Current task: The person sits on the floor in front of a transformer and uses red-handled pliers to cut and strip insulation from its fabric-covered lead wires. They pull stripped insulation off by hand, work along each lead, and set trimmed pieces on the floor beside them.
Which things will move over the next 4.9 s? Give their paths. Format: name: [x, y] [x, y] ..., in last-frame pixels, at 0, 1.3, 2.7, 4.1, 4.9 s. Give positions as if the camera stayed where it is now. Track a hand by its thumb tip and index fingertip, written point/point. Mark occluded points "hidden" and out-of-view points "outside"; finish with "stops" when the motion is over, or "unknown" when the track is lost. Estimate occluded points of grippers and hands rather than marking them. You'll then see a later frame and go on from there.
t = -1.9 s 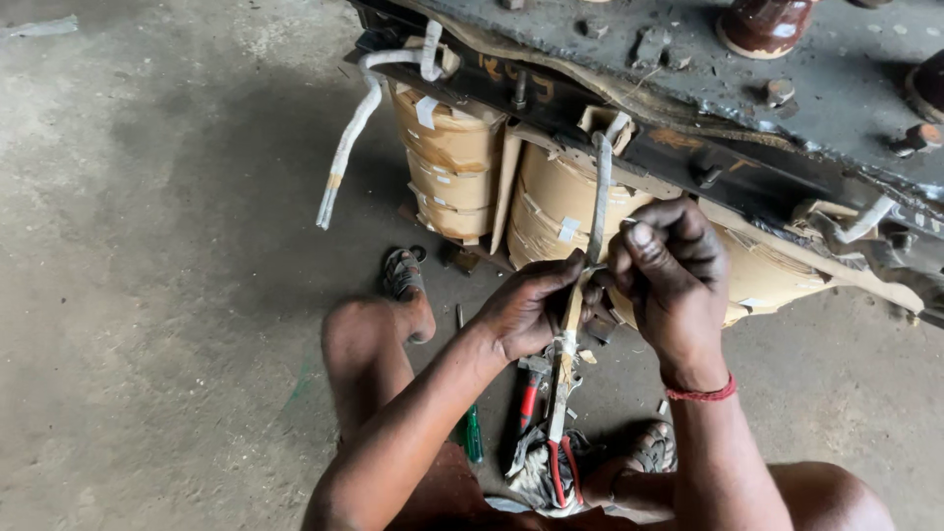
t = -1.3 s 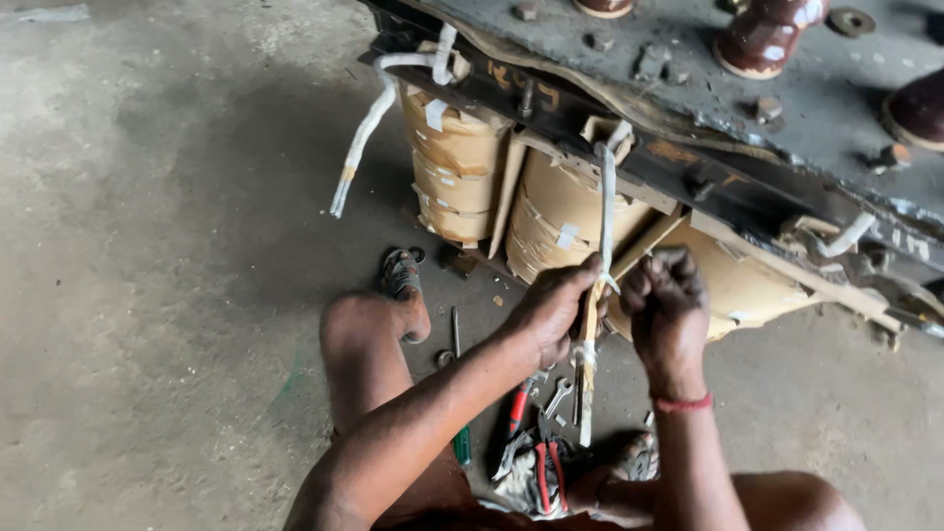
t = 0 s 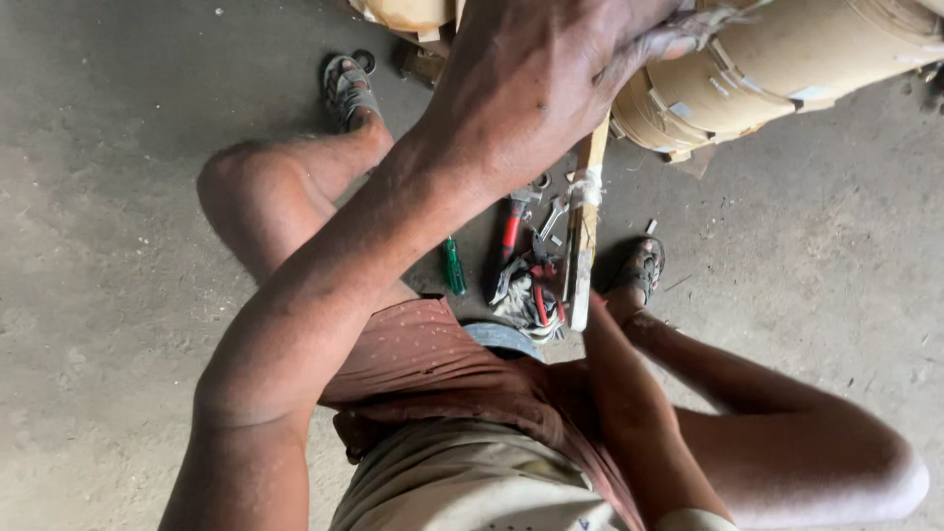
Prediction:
red-handled pliers: [546, 289] [649, 186] [737, 202] [697, 39] [702, 38]
fabric-covered lead wire with tan stripped end: [594, 145] [571, 50] [599, 15] [617, 36] [614, 55]
left hand: [668, 60]/[674, 16] outside outside outside outside
right hand: [533, 263]/[535, 259] [626, 279]/[594, 185] [731, 238]/[700, 177] [721, 90]/outside [716, 71]/[747, 9]

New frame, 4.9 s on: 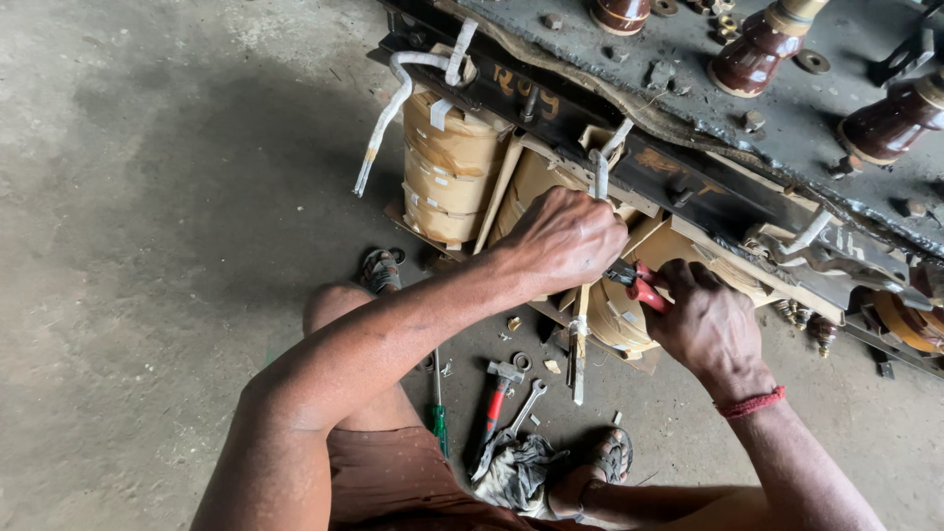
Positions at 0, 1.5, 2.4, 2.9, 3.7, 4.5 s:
red-handled pliers: [639, 285] [620, 278] [637, 380] [557, 421] [562, 406] [557, 421]
fabric-covered lead wire with tan stripped end: [588, 285] [574, 278] [583, 276] [571, 281] [576, 286] [569, 281]
left hand: [615, 239]/[602, 246] [595, 232]/[591, 229] [575, 209]/[548, 180] [528, 337]/[538, 305] [561, 324]/[525, 350] [536, 333]/[540, 309]
right hand: [649, 303]/[661, 274] [636, 298]/[639, 256] [619, 387]/[597, 373] [547, 430]/[524, 411] [549, 439]/[560, 390] [544, 438]/[529, 436]

